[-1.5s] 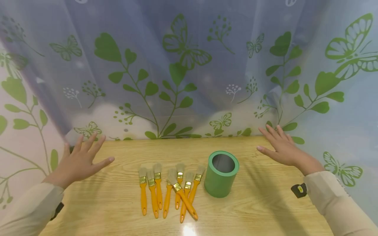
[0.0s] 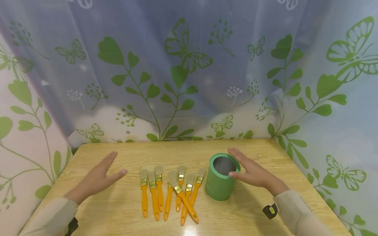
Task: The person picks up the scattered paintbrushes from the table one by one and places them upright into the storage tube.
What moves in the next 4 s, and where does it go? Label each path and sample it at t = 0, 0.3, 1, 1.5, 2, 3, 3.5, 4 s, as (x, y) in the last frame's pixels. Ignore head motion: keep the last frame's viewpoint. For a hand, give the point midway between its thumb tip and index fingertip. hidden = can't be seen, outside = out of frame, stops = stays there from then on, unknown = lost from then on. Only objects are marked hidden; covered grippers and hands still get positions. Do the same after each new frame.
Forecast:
orange-handled paintbrush: (144, 193) (144, 193) (144, 193) (144, 193) (144, 193) (141, 191) (144, 180) (172, 153)
left hand: (125, 158) (129, 162) (140, 168) (144, 173) (146, 178) (145, 179) (147, 167) (173, 144)

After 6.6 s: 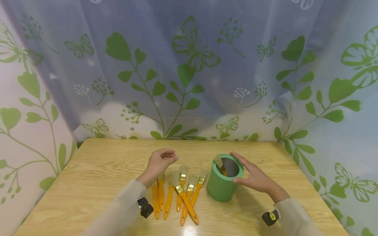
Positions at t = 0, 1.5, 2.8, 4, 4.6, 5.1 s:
orange-handled paintbrush: (155, 194) (155, 194) (153, 173) (201, 148) (210, 156) (222, 169)
left hand: (178, 153) (156, 184) (155, 160) (195, 141) (204, 148) (207, 152)

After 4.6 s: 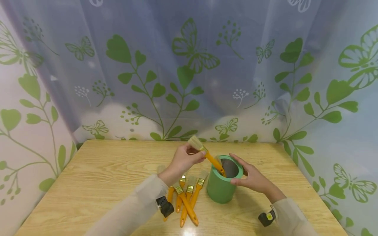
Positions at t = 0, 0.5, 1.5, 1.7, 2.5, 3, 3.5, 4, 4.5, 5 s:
orange-handled paintbrush: (210, 157) (221, 170) (223, 173) stops
orange-handled paintbrush: (161, 184) (161, 184) (161, 184) (161, 184) (161, 184) (160, 185) (157, 185) (156, 180) (160, 172) (179, 154)
left hand: (204, 149) (207, 153) (204, 155) (195, 157) (161, 173) (162, 177) (162, 177) (160, 170) (164, 161) (179, 145)

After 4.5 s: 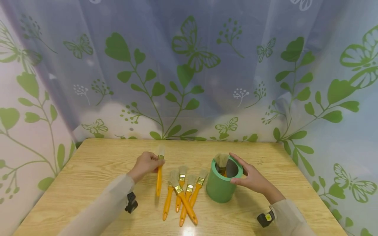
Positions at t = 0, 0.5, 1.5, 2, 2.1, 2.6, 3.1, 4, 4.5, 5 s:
orange-handled paintbrush: (159, 172) (178, 153) (215, 155) (218, 164) (218, 166) (223, 172) stops
left hand: (164, 160) (179, 144) (210, 147) (215, 156) (215, 158) (210, 156) (193, 156) (175, 183) (178, 189) (182, 189)

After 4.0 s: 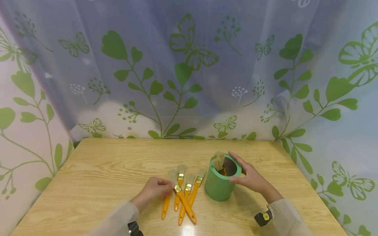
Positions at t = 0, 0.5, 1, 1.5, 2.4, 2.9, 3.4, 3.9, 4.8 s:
orange-handled paintbrush: (183, 199) (183, 199) (184, 198) (182, 199) (182, 190) (191, 167) (202, 155) (212, 158) (227, 172)
left hand: (174, 182) (177, 188) (180, 188) (181, 189) (182, 178) (187, 160) (197, 150) (208, 151) (208, 160)

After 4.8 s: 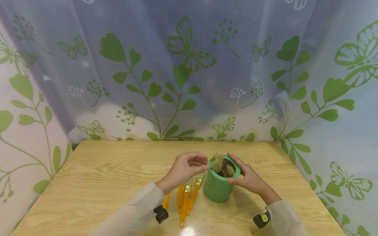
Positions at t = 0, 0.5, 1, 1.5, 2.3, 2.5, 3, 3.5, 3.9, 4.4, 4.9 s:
orange-handled paintbrush: (167, 199) (167, 199) (167, 199) (167, 199) (166, 197) (166, 198) (166, 195) (180, 175) (190, 161) (202, 154) (215, 169)
left hand: (207, 161) (188, 161) (173, 166) (170, 179) (171, 183) (172, 184) (171, 182) (179, 163) (188, 151) (198, 146) (211, 164)

